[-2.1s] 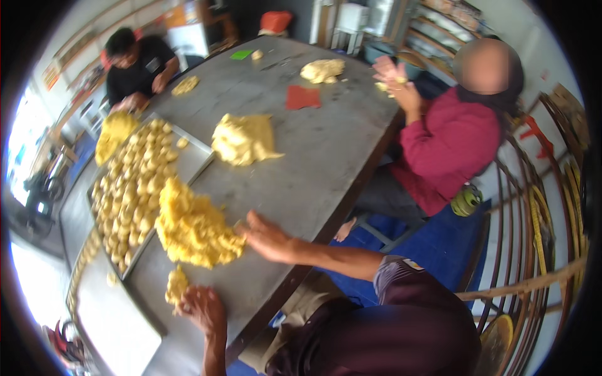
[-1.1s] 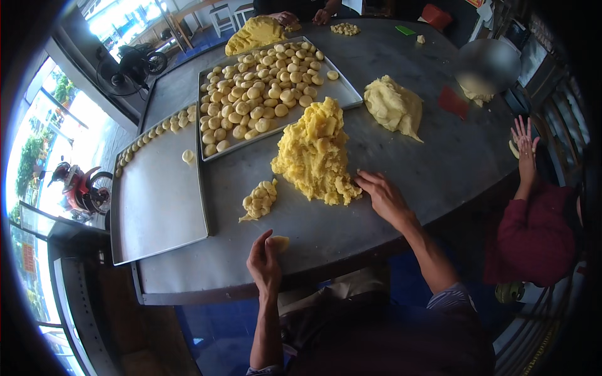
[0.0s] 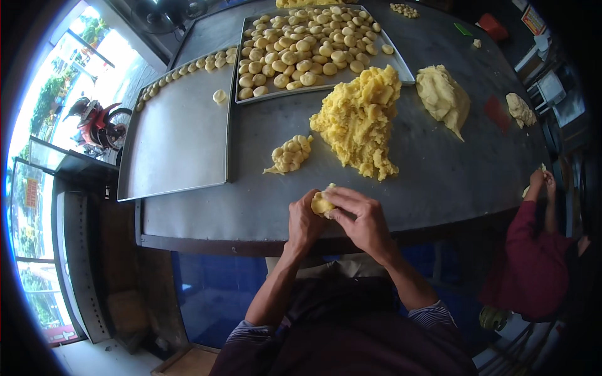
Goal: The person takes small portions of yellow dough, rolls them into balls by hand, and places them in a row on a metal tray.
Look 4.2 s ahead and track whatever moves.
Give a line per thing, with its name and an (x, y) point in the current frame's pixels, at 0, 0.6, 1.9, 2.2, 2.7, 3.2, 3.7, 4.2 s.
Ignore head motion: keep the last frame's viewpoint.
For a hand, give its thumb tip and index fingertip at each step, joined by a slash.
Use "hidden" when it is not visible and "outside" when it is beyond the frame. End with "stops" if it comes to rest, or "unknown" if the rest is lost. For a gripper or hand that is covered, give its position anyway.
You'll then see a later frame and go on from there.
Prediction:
small pale yellow dough ball: (322, 203) hidden (325, 190) (318, 196) (308, 206) (310, 214) hidden hidden
small clump of crumbly yellow filling: hidden hidden (376, 166) (382, 176) (373, 168) (384, 170) (385, 180) (384, 168)
left hand: (330, 204)/(324, 198) (343, 214)/(339, 205) (327, 187)/(330, 190) (320, 200)/(319, 198) (301, 179)/(300, 181) (304, 213)/(306, 194) (258, 156)/(257, 152) (326, 174)/(316, 154)
right hand: (334, 211)/(326, 201) (339, 204)/(339, 179) (382, 178)/(383, 158) (387, 193)/(387, 177) (373, 176)/(373, 162) (387, 176)/(391, 156) (386, 188)/(393, 168) (389, 180)/(392, 161)

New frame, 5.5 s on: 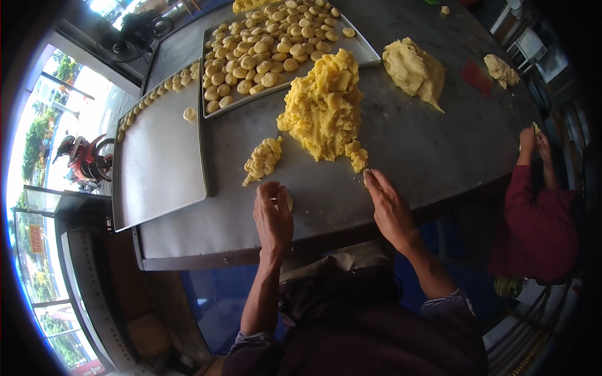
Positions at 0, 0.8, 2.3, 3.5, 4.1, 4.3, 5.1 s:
small pale yellow dough ball: (286, 201) (309, 196) (297, 188) (288, 200) (247, 142) (234, 122) hidden
small clump of crumbly yellow filling: hidden hidden hidden (354, 162) (357, 164) (358, 152) (364, 149)
left hand: (283, 191)/(279, 187) (302, 196)/(299, 187) (297, 187)/(305, 189) (290, 205)/(286, 187) (276, 192)/(276, 186) (251, 155)/(239, 138) (249, 158)/(250, 154)
right hand: (376, 198)/(368, 174) (326, 208)/(318, 185) (347, 142)/(353, 126) (362, 171)/(364, 150) (362, 179)/(357, 157) (365, 164)/(365, 139) (370, 157)/(365, 139)

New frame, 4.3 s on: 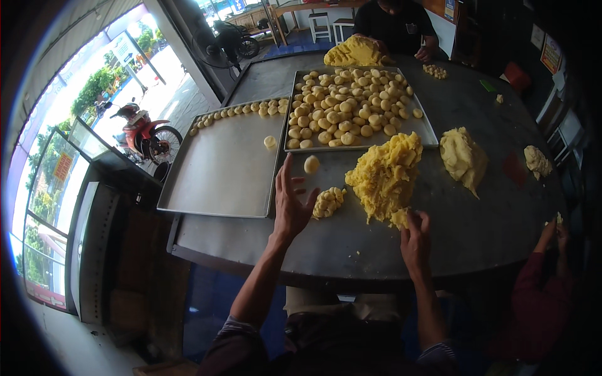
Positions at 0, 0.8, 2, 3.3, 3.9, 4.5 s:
small pale yellow dough ball: hidden hidden hidden (333, 245) (362, 238) (355, 251)
small clump of crumbly yellow filling: (401, 219) (405, 218) (404, 227) (423, 218) hidden hidden
left hand: (317, 197)/(310, 179) (309, 199)/(310, 196) (344, 227)/(338, 213) (327, 239)/(326, 235) (361, 245)/(359, 238) (366, 256)/(365, 245)
right hand: (403, 231)/(409, 209) (409, 226)/(408, 210) (407, 233)/(408, 224) (431, 226)/(423, 213) (365, 251)/(361, 239) (360, 251)/(360, 227)

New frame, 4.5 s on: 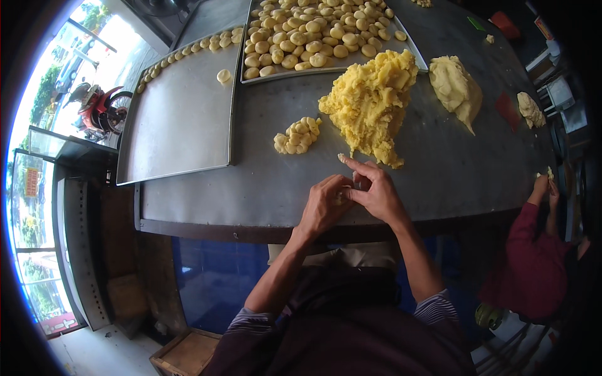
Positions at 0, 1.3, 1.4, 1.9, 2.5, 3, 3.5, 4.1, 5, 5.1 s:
small pale yellow dough ball: (340, 196) (317, 187) (317, 187) (272, 94) hidden hidden hidden hidden hidden hidden
small clump of crumbly yellow filling: hidden (397, 144) (395, 145) (387, 161) (380, 159) (385, 162) stops
left hand: (352, 197)/(349, 185) (303, 150)/(303, 149) (312, 140)/(307, 137) (286, 151)/(284, 132) (271, 137)/(269, 132) (290, 193)/(294, 173) (325, 160)/(319, 129) (316, 162)/(312, 150) (343, 179)/(342, 173) (341, 181)/(340, 174)
right hand: (344, 192)/(342, 163) (395, 153)/(398, 133) (394, 156)/(397, 136) (387, 169)/(386, 150) (391, 167)/(384, 151) (396, 167)/(395, 152) (404, 175)/(404, 156) (408, 138)/(404, 129) (356, 195)/(353, 173) (354, 196)/(350, 175)

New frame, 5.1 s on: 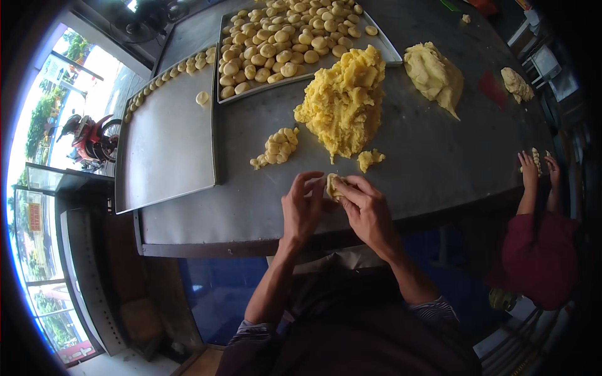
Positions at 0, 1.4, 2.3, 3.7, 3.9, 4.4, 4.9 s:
small pale yellow dough ball: (333, 187) (296, 189) (303, 196) hidden hidden hidden hidden
left hand: (327, 187)/(326, 180) (299, 188)/(302, 188) (299, 155)/(293, 152) (303, 193)/(298, 180) (309, 172)/(297, 156) (319, 165)/(310, 145) (296, 195)/(292, 183)
right hand: (341, 200)/(334, 181) (379, 161)/(378, 146) (382, 159)/(377, 141) (387, 172)/(385, 149) (383, 167)/(381, 150) (403, 170)/(398, 150) (401, 176)/(399, 155)

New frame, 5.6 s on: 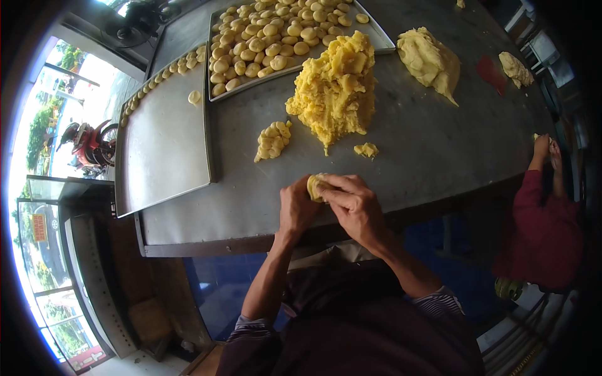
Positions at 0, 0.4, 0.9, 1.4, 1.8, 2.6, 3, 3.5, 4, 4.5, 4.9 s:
small pale yellow dough ball: (317, 188) (320, 196) hidden hidden hidden (293, 189) (295, 187) hidden hidden hidden hidden
left hand: (323, 185)/(318, 181) (332, 197)/(325, 185) (337, 201)/(336, 188) (303, 180)/(311, 187) (305, 183)/(310, 182) (288, 184)/(289, 182) (293, 156)/(288, 151) (260, 156)/(254, 145) (268, 149)/(258, 141) (256, 154)/(256, 143) (295, 199)/(291, 183)
right hand: (334, 193)/(323, 180) (330, 198)/(323, 186) (331, 195)/(331, 171) (371, 142)/(375, 124) (367, 131)/(373, 112) (371, 162)/(370, 146) (377, 165)/(368, 145) (374, 158)/(371, 137) (365, 163)/(357, 149) (371, 158)/(367, 143) (382, 152)/(377, 132)

